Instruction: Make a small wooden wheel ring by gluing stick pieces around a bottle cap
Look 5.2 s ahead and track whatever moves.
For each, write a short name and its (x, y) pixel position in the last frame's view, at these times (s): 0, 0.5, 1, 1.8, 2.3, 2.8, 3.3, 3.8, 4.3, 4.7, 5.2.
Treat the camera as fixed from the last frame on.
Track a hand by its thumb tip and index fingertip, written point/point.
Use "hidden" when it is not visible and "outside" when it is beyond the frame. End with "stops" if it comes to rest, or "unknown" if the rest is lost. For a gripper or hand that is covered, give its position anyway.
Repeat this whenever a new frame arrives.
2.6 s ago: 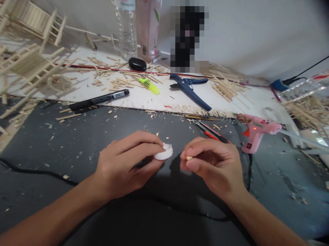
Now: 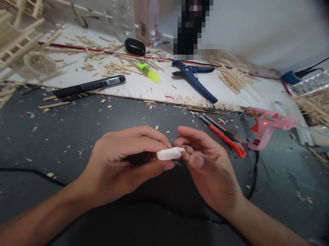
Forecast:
white bottle cap: (169, 154) (175, 152) (169, 154) (167, 158) (170, 161) (169, 163) (168, 158) (161, 149) (161, 154) (165, 157) (163, 156)
pink hot glue gun: (267, 126) (267, 126) (267, 126) (267, 126) (267, 126) (267, 126) (267, 126) (267, 126) (266, 119) outside (249, 144)
tiny wooden stick piece: (181, 150) (182, 153) (176, 159) (177, 158) (177, 160) (176, 163) (176, 157) (162, 136) (163, 143) (167, 145) (162, 144)
left hand: (172, 159)/(176, 158) (162, 163)/(175, 158) (165, 152)/(166, 157) (163, 154)/(168, 157) (165, 155)/(168, 161) (161, 159)/(170, 168) (159, 152)/(162, 155) (169, 143)/(153, 120) (173, 149)/(164, 137) (175, 154)/(164, 137) (169, 148)/(163, 142)
right hand: (187, 156)/(185, 133) (164, 175)/(174, 148) (166, 169)/(166, 152) (175, 161)/(175, 158) (174, 161)/(174, 163) (174, 164)/(174, 169) (175, 166)/(175, 158) (218, 163)/(230, 178) (246, 118)/(243, 123) (298, 115)/(283, 126) (234, 155)/(221, 160)

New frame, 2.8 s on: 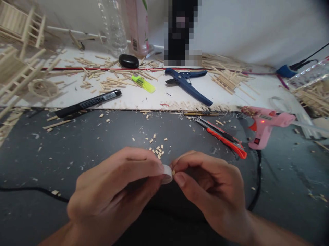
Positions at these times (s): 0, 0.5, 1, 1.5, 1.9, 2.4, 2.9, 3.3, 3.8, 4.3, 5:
white bottle cap: (166, 174) (165, 169) (157, 160) (159, 165) (163, 168) (162, 166) (167, 172) (165, 167) (167, 168) (165, 169) (167, 171)
pink hot glue gun: (266, 124) (266, 124) (266, 124) (265, 117) outside (243, 150) (232, 174) (230, 173) (232, 176) stops
tiny wooden stick piece: (174, 173) (173, 167) (158, 148) (160, 153) (163, 156) (160, 154) (167, 160) (165, 155) (167, 157) (165, 157) (168, 158)
left hand: (158, 170)/(166, 180) (157, 163)/(158, 167) (163, 155)/(148, 133) (169, 160)/(161, 147) (171, 165)/(161, 147) (167, 158)/(161, 151) (177, 171)/(165, 158) (172, 156)/(166, 156) (175, 159)/(168, 157) (174, 159)/(168, 158) (173, 160)/(170, 160)
right hand: (172, 174)/(172, 180) (173, 176)/(172, 168) (217, 168)/(232, 182) (245, 117)/(243, 122) (291, 115)/(279, 125) (230, 161)/(220, 165) (202, 189)/(202, 185) (209, 184)/(206, 185) (209, 180)/(198, 181) (205, 184)/(195, 173) (201, 182)/(195, 182)

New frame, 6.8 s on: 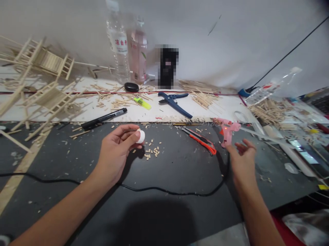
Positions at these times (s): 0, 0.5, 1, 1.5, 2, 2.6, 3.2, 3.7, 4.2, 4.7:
white bottle cap: (140, 136) (143, 139) (147, 141) (147, 142) (153, 156) (158, 160) (161, 162) stops
tiny wooden stick piece: (139, 130) (141, 132) (143, 134) (144, 135) (152, 149) (158, 155) (161, 157) stops
tiny wooden stick piece: hidden hidden (155, 155) (153, 155) (172, 150) (169, 152) (166, 155) stops
left hand: (145, 133)/(139, 130) (146, 135)/(141, 132) (147, 138)/(144, 135) (148, 137)/(145, 135) (150, 151)/(150, 147) (156, 161)/(157, 154) (159, 162)/(161, 156) (162, 161)/(161, 159) (160, 161)/(162, 159) (158, 157)/(160, 157)
right hand: (224, 143)/(240, 139) (162, 155)/(157, 157) (159, 157)/(155, 157) (157, 156)/(157, 157) (171, 152)/(174, 150) (167, 154)/(170, 152) (164, 160)/(167, 156) (164, 161)/(167, 157) (163, 162)/(167, 156) (165, 155)/(167, 158)

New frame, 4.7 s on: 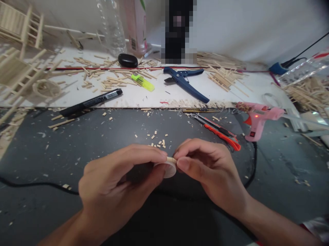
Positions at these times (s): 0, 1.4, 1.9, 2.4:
white bottle cap: (168, 169) (169, 170) (167, 166) (151, 150)
tiny wooden stick piece: (169, 159) (170, 161) (170, 158) (149, 140)
tiny wooden stick piece: (174, 161) (173, 162) (175, 160) (154, 144)
left hand: (163, 158)/(166, 161) (163, 162)/(168, 166) (163, 159)/(162, 152) (151, 141)/(149, 133)
right hand: (174, 158)/(177, 161) (169, 167)/(176, 168) (176, 154)/(175, 154) (167, 116)/(167, 100)

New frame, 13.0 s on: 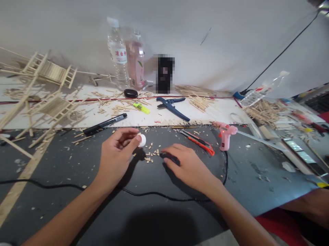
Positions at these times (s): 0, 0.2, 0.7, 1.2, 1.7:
white bottle cap: (141, 140) (144, 142) (147, 145) (149, 147) (154, 155)
left hand: (143, 136)/(138, 133) (145, 138)/(141, 136) (146, 140)/(144, 139) (148, 142)/(146, 140) (149, 152)/(149, 147)
right hand: (167, 160)/(161, 157) (161, 155)/(158, 157) (162, 158)/(157, 159) (162, 158)/(159, 160) (167, 162)/(169, 161)

